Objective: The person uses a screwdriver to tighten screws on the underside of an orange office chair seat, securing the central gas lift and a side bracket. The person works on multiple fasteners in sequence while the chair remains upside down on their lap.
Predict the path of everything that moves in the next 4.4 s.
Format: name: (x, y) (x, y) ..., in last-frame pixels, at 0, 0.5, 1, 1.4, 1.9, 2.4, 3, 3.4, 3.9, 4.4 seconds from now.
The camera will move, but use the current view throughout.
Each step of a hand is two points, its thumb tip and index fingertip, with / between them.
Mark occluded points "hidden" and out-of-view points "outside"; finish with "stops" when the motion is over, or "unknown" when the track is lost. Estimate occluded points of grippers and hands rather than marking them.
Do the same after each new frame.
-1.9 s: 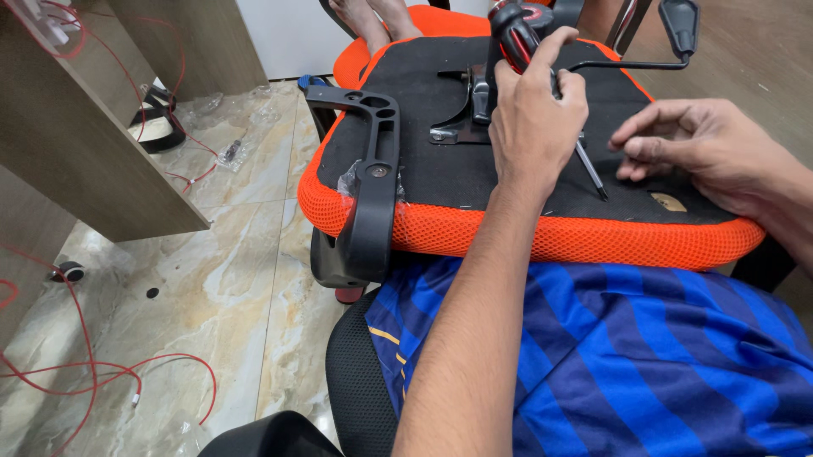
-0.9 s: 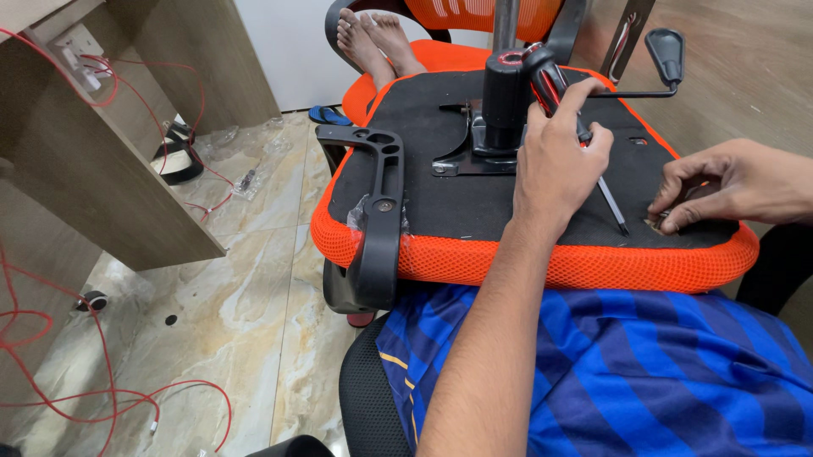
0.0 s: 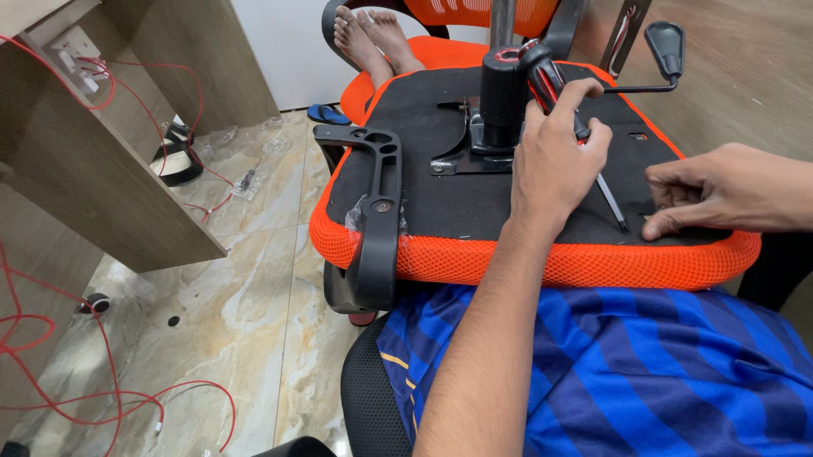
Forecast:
right hand: (653, 234)/(673, 205) (669, 234)/(670, 211) (670, 232)/(664, 208) (667, 231)/(664, 210) (660, 235)/(647, 206) (668, 232)/(655, 206) (663, 228)/(661, 213) (670, 226)/(661, 211) (671, 228)/(673, 213) (675, 230)/(672, 213)

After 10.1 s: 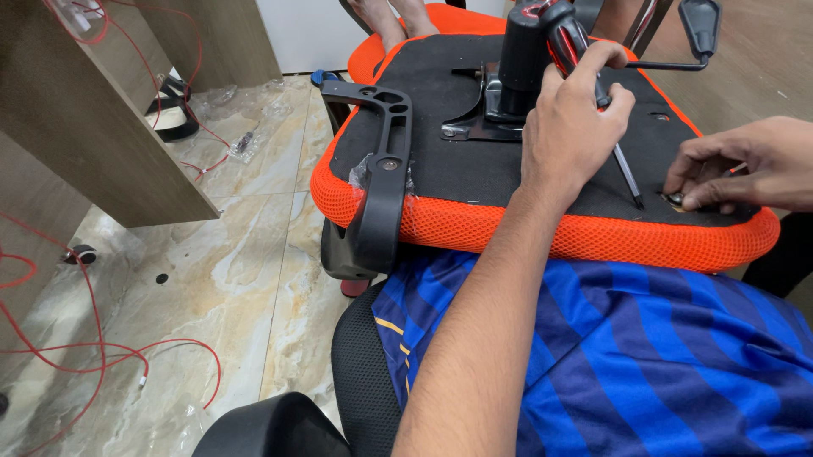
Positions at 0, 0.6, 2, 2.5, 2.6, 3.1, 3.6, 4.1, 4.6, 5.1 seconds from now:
red and black screwdriver: (600, 95) (597, 95) (597, 96) (597, 96) (597, 97) (596, 93) (597, 96) (593, 95) (687, 66) (715, 78)
left hand: (616, 91)/(619, 54) (614, 89)/(615, 52) (613, 90)/(615, 49) (613, 89)/(615, 52) (614, 89)/(617, 52) (615, 89)/(619, 55) (618, 90)/(621, 57) (648, 68)/(625, 45) (638, 71)/(623, 66) (680, 190)/(667, 169)
right hand: (680, 208)/(675, 192) (675, 206)/(676, 193) (682, 207)/(661, 185) (678, 207)/(674, 194) (682, 209)/(685, 195) (681, 204)/(670, 188) (684, 191)/(663, 180) (650, 150)/(618, 137) (685, 97)/(664, 68) (713, 101)/(692, 76)

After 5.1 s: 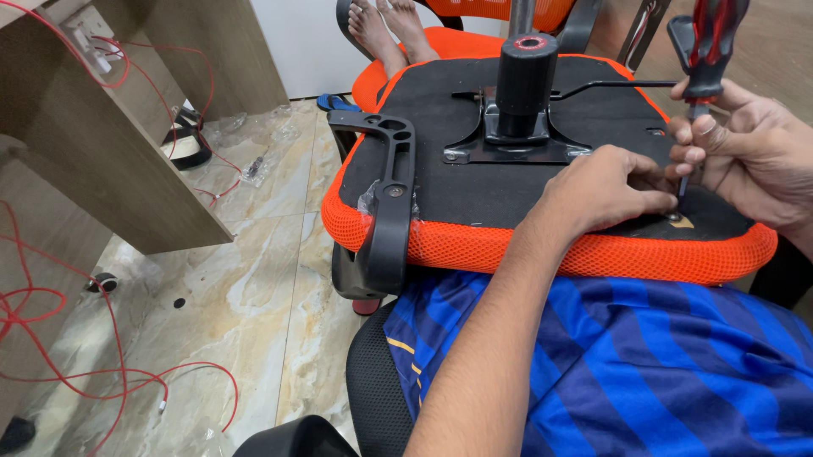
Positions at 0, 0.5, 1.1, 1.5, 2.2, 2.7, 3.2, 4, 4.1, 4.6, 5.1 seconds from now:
red and black screwdriver: (701, 96) (699, 104) (709, 106) (722, 108) (722, 106) (733, 110) (733, 106) (738, 95) (732, 98) (705, 89) (737, 109)
left hand: (675, 205)/(662, 184) (701, 214)/(661, 196) (688, 210)/(665, 188) (684, 210)/(663, 191) (691, 204)/(684, 182) (704, 201)/(688, 176) (699, 200)/(687, 181) (692, 200)/(685, 184) (692, 200)/(686, 184) (689, 198)/(689, 193) (693, 204)/(687, 184)
right hand: (701, 119)/(680, 94) (698, 131)/(681, 105) (692, 141)/(708, 97) (708, 133)/(693, 101) (740, 108)/(714, 89) (739, 111)/(718, 107) (753, 76)/(729, 71) (806, 36)/(741, 82) (804, 37)/(738, 82) (775, 38)/(712, 101) (810, 23)/(764, 68)

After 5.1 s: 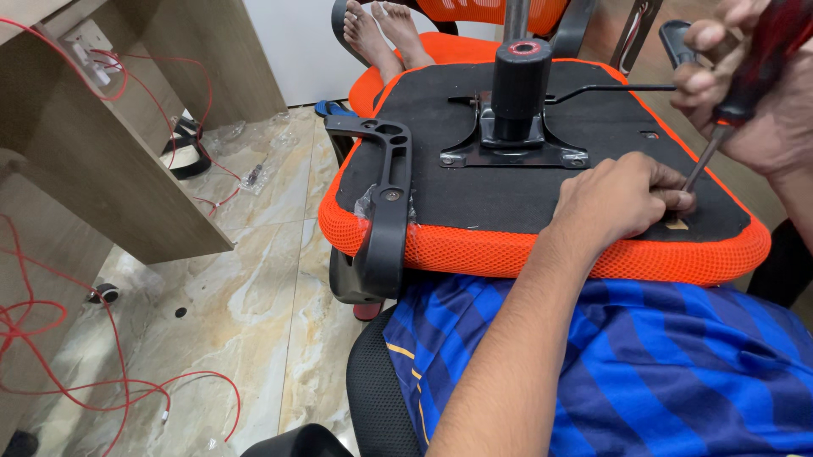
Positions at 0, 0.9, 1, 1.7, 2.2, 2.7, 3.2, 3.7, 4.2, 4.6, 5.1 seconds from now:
red and black screwdriver: (734, 109) (724, 88) (727, 87) (729, 75) (693, 81) (724, 81) (734, 81) (753, 79) (741, 79) (770, 76) (773, 66)
left hand: (693, 204)/(686, 184) (690, 202)/(684, 187) (690, 202)/(683, 187) (689, 198)/(677, 189) (682, 196)/(677, 200) (715, 202)/(682, 184) (740, 198)/(692, 183) (745, 195)/(703, 183) (731, 181)/(703, 190) (749, 172)/(739, 196) (723, 161)/(727, 164)
right hand: (805, 24)/(761, 68) (736, 15)/(761, 65) (735, 12)/(755, 59) (698, 40)/(711, 86) (673, 46)/(706, 93) (696, 35)/(724, 79) (715, 33)/(733, 84) (732, 28)/(756, 80) (741, 20)/(735, 62) outside/(784, 45) outside/(769, 47)

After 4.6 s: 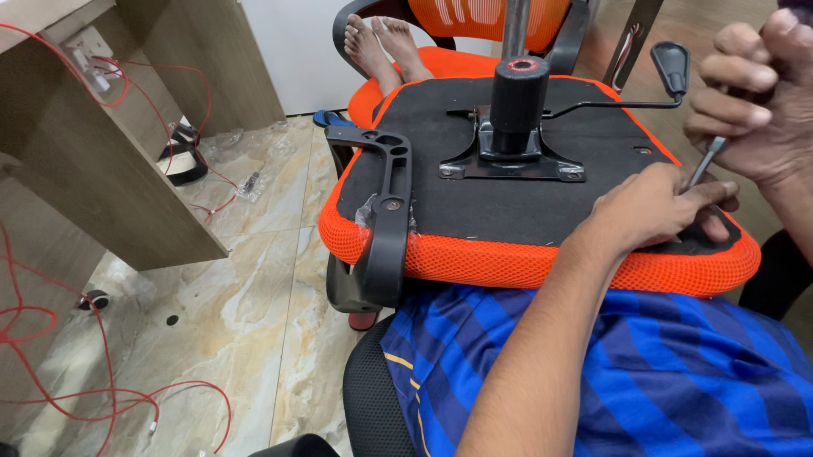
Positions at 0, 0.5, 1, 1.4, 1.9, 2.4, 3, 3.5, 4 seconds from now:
red and black screwdriver: (750, 102) (751, 92) (801, 92) (685, 146) (668, 145) (631, 148) stops
left hand: (733, 191)/(725, 213) (708, 181)/(712, 183) (650, 167)/(655, 126) (611, 157)/(577, 114) (588, 160)/(564, 113) (570, 173)/(567, 162) (574, 163)/(561, 164) (577, 165)/(560, 163) (578, 170)/(563, 165)
right hand: (765, 25)/(761, 73) (730, 29)/(747, 75) (738, 33)/(730, 51) (616, 149)/(608, 143) (606, 152)/(601, 151) (582, 166)/(603, 153) (580, 164)/(584, 149) (578, 164)/(599, 159) (582, 163)/(594, 163)

